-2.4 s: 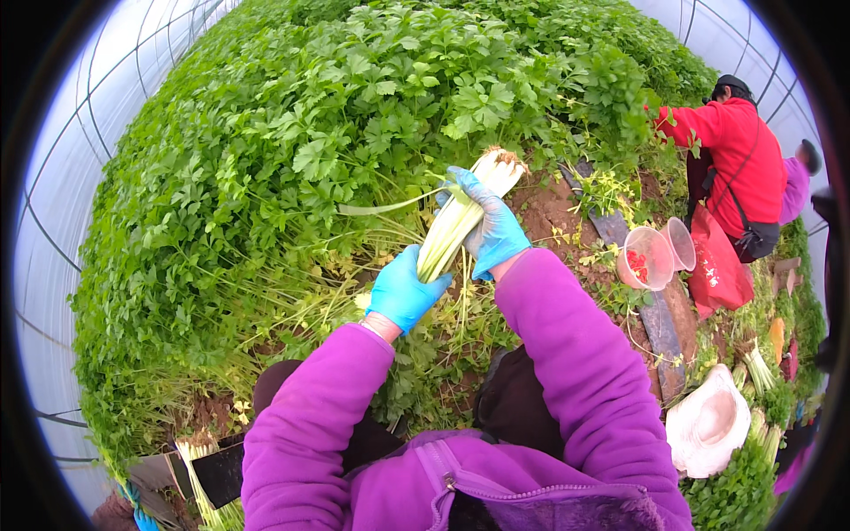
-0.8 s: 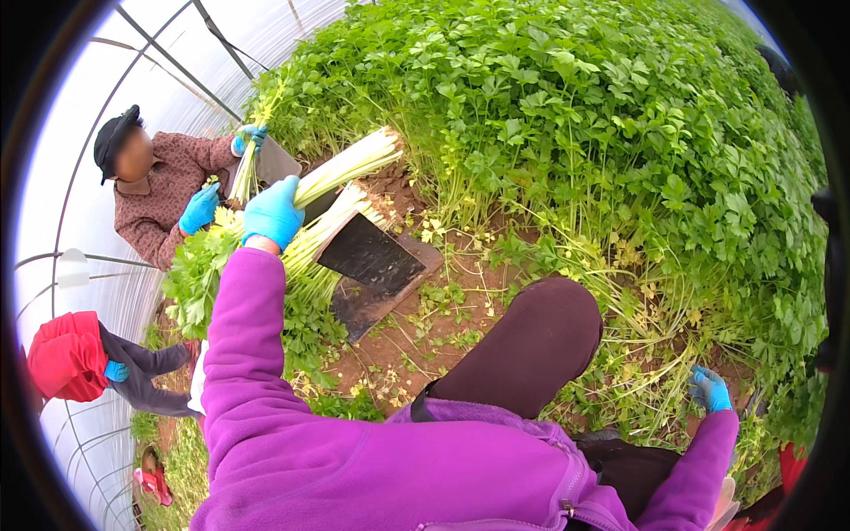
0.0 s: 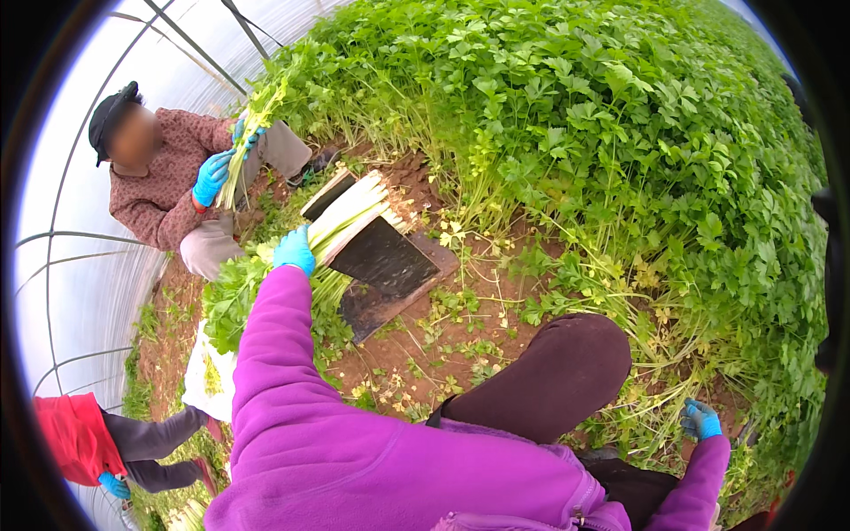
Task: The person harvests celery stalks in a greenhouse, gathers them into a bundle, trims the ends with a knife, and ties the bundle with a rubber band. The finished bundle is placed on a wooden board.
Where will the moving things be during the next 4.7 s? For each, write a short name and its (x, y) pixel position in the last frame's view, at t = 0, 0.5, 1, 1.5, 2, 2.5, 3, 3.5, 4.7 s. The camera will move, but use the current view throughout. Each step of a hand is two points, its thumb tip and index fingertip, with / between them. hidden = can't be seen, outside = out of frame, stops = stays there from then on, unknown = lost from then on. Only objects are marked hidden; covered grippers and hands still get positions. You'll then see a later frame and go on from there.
celery bundle: (319, 236) (324, 227) (364, 244) (433, 267) (426, 267) (439, 276) (449, 279) (447, 275) (440, 273)
wooden board holder: (382, 263) (388, 266) (423, 282) (497, 306) (490, 278) (479, 283) stops
single celery stalk: hidden hidden hidden hidden hidden hidden (467, 247) (474, 227) (665, 297)
left hand: (302, 249)/(305, 226) (362, 250)/(344, 242) (416, 276)/(395, 271) (507, 310)/(486, 297) (511, 301)/(491, 290) (419, 237)/(415, 228) (429, 264)/(422, 256) (419, 264)/(410, 230) (389, 274)/(392, 260)
right hand: (689, 408)/(688, 401) (706, 425)/(707, 417) (686, 432)/(685, 423) (681, 427)/(680, 415) (665, 395)/(668, 378) (573, 220)/(566, 206) (510, 234)/(510, 230) (537, 211)/(535, 212) (735, 287)/(729, 282)

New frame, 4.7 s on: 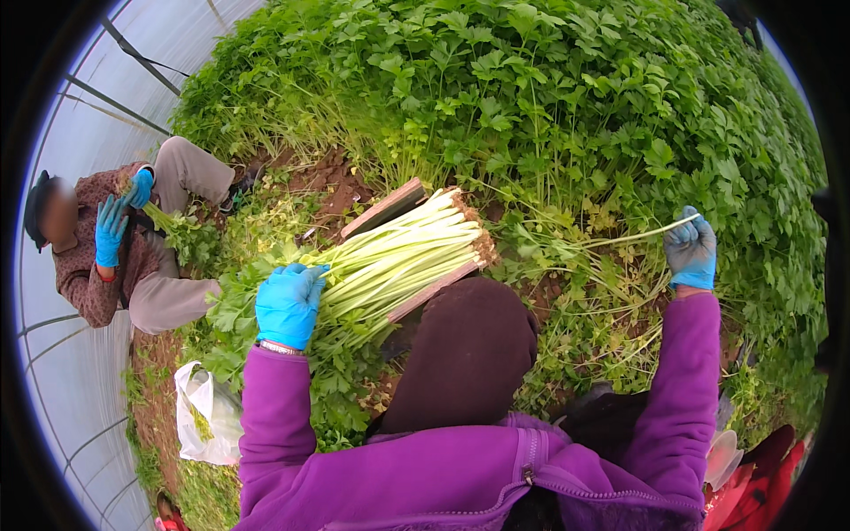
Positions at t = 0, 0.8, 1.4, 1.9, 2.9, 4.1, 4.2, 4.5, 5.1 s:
celery bundle: (372, 268) (411, 256) (425, 261) (435, 258) (440, 250) (406, 268) (407, 267) (423, 252) (459, 250)
left hand: (321, 283)/(320, 268) (420, 264)/(415, 224) (446, 269)/(437, 228) (454, 251)/(440, 231) (476, 236)/(450, 213) (369, 303)/(359, 266) (371, 301)/(361, 264) (406, 286)/(402, 216) (471, 263)/(452, 214)
right hand: (700, 213)/(692, 209) (442, 177)/(433, 184) (480, 203)/(458, 200) (498, 199)/(472, 197) (510, 186)/(483, 192) (474, 203)/(466, 204) (471, 205)/(465, 204) (472, 211)/(465, 207) (464, 182)/(457, 180)

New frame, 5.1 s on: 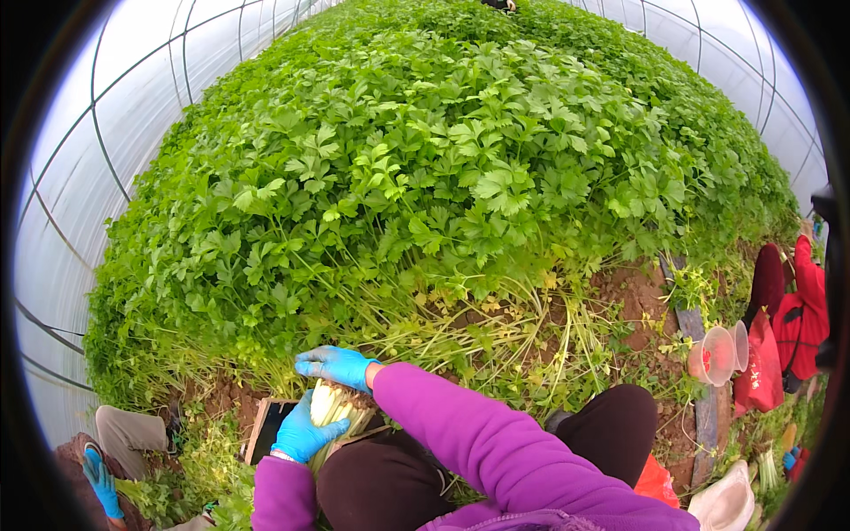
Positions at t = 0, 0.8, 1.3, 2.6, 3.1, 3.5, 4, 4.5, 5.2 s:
celery bundle: (335, 418) (334, 417) (331, 420) (340, 417) (327, 408) (323, 399) (297, 396) (292, 392) hidden
clear tub of rubber bands: (711, 356) (711, 356) (711, 356) (711, 356) (711, 356) (711, 356) (711, 356) (648, 393) (630, 420)
left hand: (347, 424)/(316, 390) (349, 419)/(328, 393) (342, 411)/(327, 394) (356, 430)/(331, 393) (339, 420)/(328, 385) (323, 407)/(321, 379) (296, 404)/(291, 378) (288, 401)/(283, 378) unknown
right hand: (299, 368)/(300, 363) (338, 324)/(325, 321) (338, 366)/(328, 371) (331, 361)/(320, 369) (325, 363)/(328, 365) (570, 343)/(554, 331) (692, 368)/(706, 364) (647, 426)/(647, 419) (641, 450)/(647, 428)

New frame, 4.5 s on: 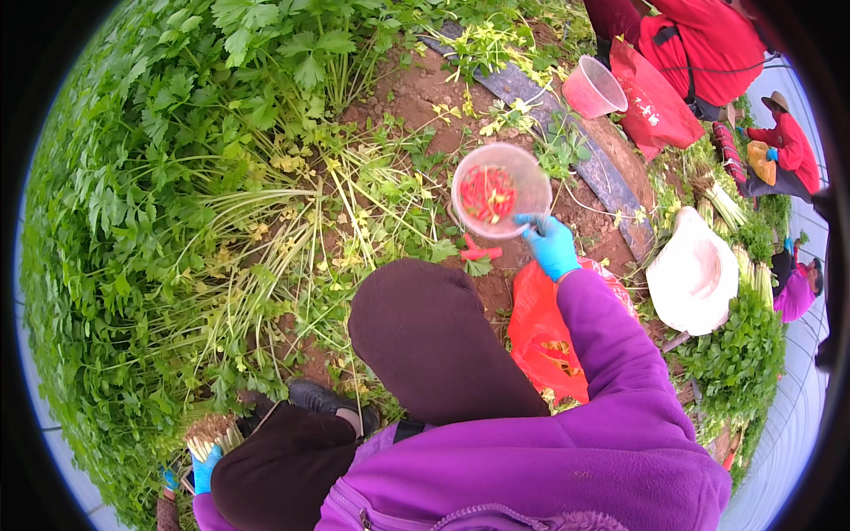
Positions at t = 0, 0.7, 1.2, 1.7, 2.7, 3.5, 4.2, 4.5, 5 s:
clear tub of rubber bands: (499, 191) (504, 227) (514, 230) (515, 223) (515, 223) (515, 223) (515, 223) (515, 223) hidden
red rubber band: hidden hidden hidden hidden hidden hidden hidden (499, 228) (468, 142)
right hand: (524, 227)/(520, 218) (542, 253)/(531, 227) (531, 218)/(531, 200) (483, 229)/(483, 228) (485, 227)/(488, 224) (486, 222)/(489, 217) (495, 222)/(498, 221) (498, 222)/(497, 217) (464, 147)/(462, 142)

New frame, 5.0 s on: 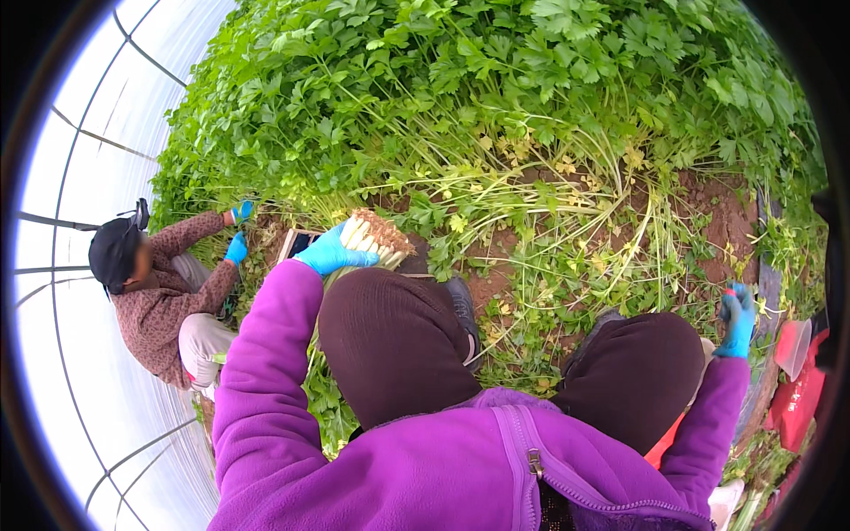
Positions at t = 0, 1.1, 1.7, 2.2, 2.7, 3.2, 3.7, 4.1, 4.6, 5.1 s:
celery bundle: (369, 242) (397, 269) (396, 262) (391, 275) (385, 275) (378, 274) (380, 268) stops
red rubber band: (730, 292) (373, 219) (372, 223) (372, 226) (350, 214) (377, 211) (376, 211) (370, 199) (352, 241) (378, 241)
left hand: (373, 257)/(375, 225) (392, 268)/(381, 219) (390, 267)/(381, 228) (386, 267)/(382, 224) (385, 273)/(380, 223) (382, 268)/(372, 223) (383, 262)/(376, 219) (386, 262)/(366, 204) (389, 270)/(376, 220) (386, 259)/(384, 224)
right hand: (726, 292)/(728, 287) (382, 225)/(381, 221) (380, 229)/(376, 230) (373, 227)/(371, 228) (359, 209)/(357, 211) (397, 219)/(388, 223) (419, 216)/(398, 215) (393, 206)/(373, 205) (402, 270)/(381, 261) (442, 260)/(429, 254)

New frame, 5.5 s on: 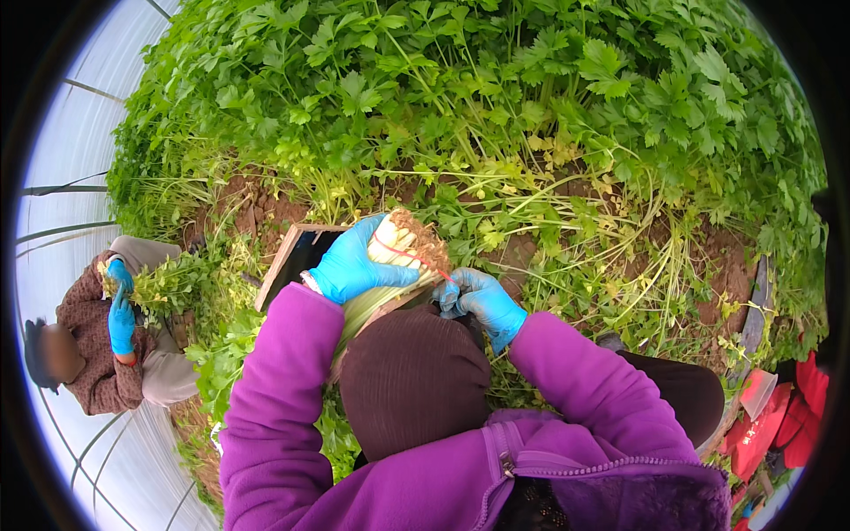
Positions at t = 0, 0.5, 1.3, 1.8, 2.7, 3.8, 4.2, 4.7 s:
celery bundle: (385, 268) (381, 268) (379, 268) (344, 287) (344, 287) (259, 328) (283, 318) (264, 330)
red rubber band: (412, 258) (406, 267) (404, 249) (404, 249) (404, 249) (404, 249) (200, 309) (199, 333)
left hand: (414, 274)/(407, 220) (404, 275)/(406, 220) (400, 259)/(388, 214) (292, 227)/(291, 192) (269, 308)/(262, 302) (219, 392)/(200, 358) (243, 370)/(232, 349) (226, 405)/(211, 377)
right hand: (461, 311)/(447, 292) (462, 303)/(437, 295) (466, 257)/(451, 239) (477, 243)/(458, 238) (455, 231)/(455, 207) (161, 359)/(136, 270) (215, 368)/(191, 359) (252, 365)/(229, 309)

